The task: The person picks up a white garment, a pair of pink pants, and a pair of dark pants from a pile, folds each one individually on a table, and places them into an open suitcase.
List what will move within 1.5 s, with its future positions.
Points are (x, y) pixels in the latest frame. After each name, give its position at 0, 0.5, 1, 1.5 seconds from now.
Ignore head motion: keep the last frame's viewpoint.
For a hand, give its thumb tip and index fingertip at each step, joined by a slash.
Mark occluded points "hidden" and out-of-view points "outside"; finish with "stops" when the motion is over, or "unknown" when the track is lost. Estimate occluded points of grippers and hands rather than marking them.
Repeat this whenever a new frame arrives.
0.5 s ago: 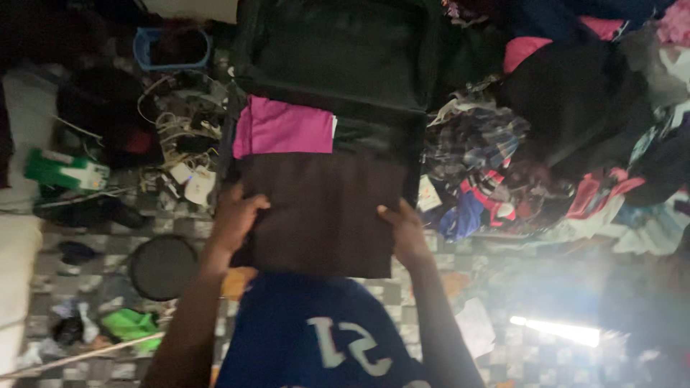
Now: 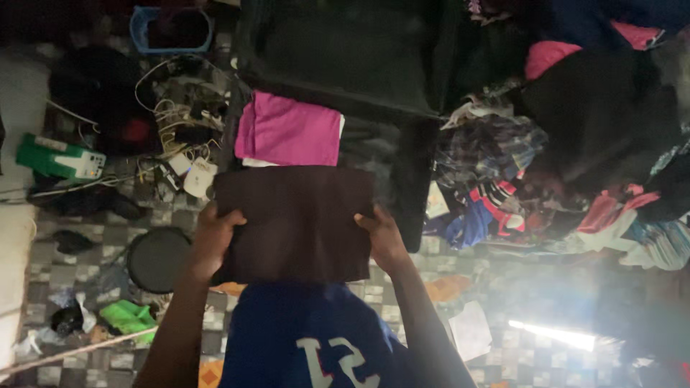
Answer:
folded dark pants: (293, 224) (290, 144) (290, 133) (290, 136)
left hand: (241, 216)/(241, 206) (251, 131)/(229, 110) (278, 149)/(275, 100) (282, 153)/(276, 106)
right hand: (358, 214)/(353, 201) (339, 140)/(345, 139) (297, 154)/(318, 113) (301, 154)/(319, 110)

